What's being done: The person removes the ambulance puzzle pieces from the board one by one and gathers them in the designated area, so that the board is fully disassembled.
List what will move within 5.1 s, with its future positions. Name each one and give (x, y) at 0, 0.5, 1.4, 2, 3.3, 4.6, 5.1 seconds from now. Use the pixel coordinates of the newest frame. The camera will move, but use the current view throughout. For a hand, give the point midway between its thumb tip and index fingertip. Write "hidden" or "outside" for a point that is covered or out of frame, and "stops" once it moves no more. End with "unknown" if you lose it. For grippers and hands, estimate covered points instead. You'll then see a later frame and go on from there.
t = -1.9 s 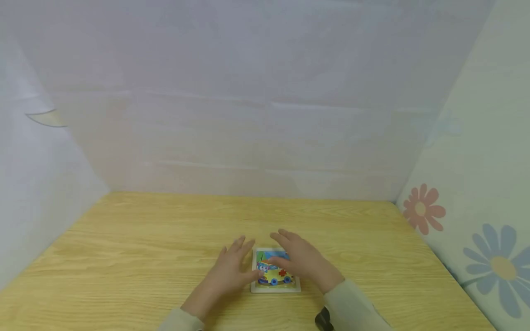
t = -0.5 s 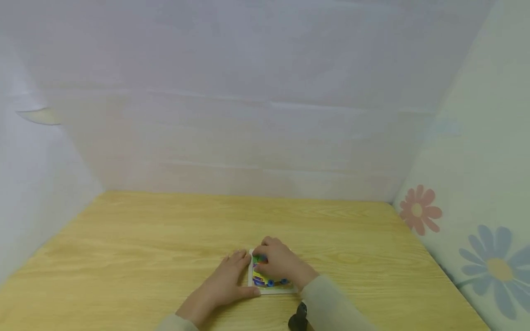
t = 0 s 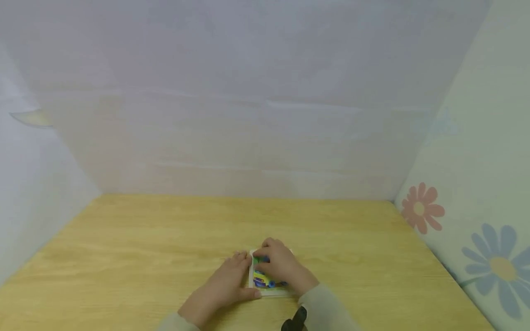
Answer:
green and blue puzzle piece: (258, 260) (258, 260) (259, 258) (260, 256) (260, 256) (284, 249) (300, 250)
right hand: (246, 262) (248, 262) (250, 261) (250, 258) (251, 259) (278, 242) (295, 244)

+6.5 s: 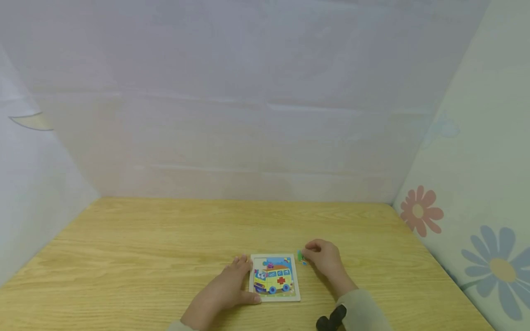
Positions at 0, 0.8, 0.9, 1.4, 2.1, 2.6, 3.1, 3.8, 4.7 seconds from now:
right hand: (297, 250) (276, 245) (269, 251) (263, 261) (260, 266) (260, 266) (263, 263) (263, 264) (261, 260)

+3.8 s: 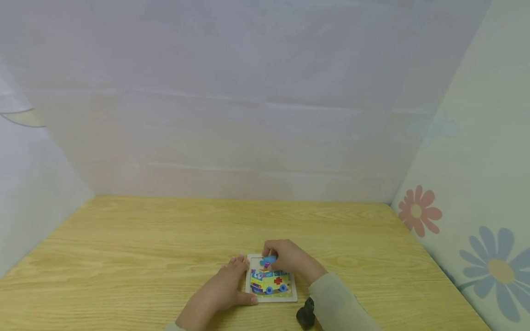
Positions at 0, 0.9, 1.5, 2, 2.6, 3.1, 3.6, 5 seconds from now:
blue puzzle piece with red siren: (268, 261) (268, 262) (274, 254) (289, 252) (310, 253) (315, 256) (316, 256) hidden
right hand: (260, 265) (258, 260) (270, 248) (287, 244) (306, 247) (313, 250) (314, 250) (293, 244)

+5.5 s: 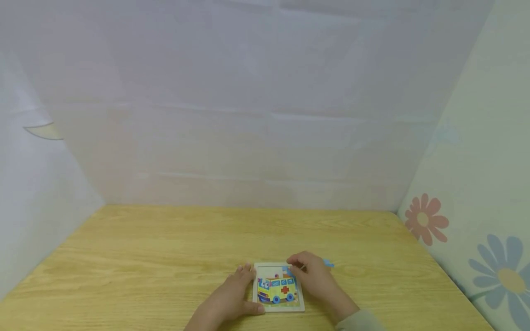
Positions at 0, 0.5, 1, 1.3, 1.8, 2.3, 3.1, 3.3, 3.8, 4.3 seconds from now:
blue and orange corner puzzle piece: (288, 270) (290, 271) (289, 271) (289, 269) (289, 269) (288, 269) (287, 271) (287, 270) (297, 253) (317, 247)
right hand: (282, 266) (276, 274) (276, 275) (277, 275) (277, 275) (277, 273) (275, 271) (276, 271) (283, 253) (303, 245)

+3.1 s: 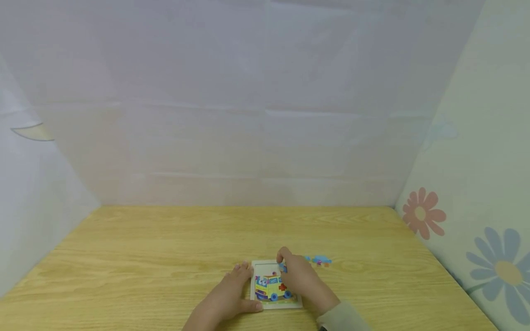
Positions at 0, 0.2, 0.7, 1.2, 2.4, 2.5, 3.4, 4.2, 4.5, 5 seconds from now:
blue and orange corner puzzle piece: (284, 268) (285, 268) (294, 250) (314, 244) (339, 259) stops
right hand: (273, 269) (274, 268) (281, 251) (300, 242) (330, 254) (330, 255) (331, 258) (328, 249) (319, 250) (297, 256)

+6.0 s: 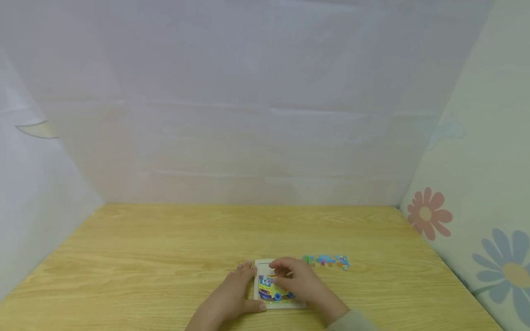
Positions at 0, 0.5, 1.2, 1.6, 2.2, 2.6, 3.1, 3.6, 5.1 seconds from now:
puzzle piece with ambulance windshield: (265, 280) (265, 280) (263, 280) (263, 281) (263, 280) (264, 280) (264, 279) (263, 279) (303, 273)
right hand: (264, 274) (257, 281) (259, 287) (259, 286) (259, 286) (257, 283) (256, 283) (254, 283) (300, 268)

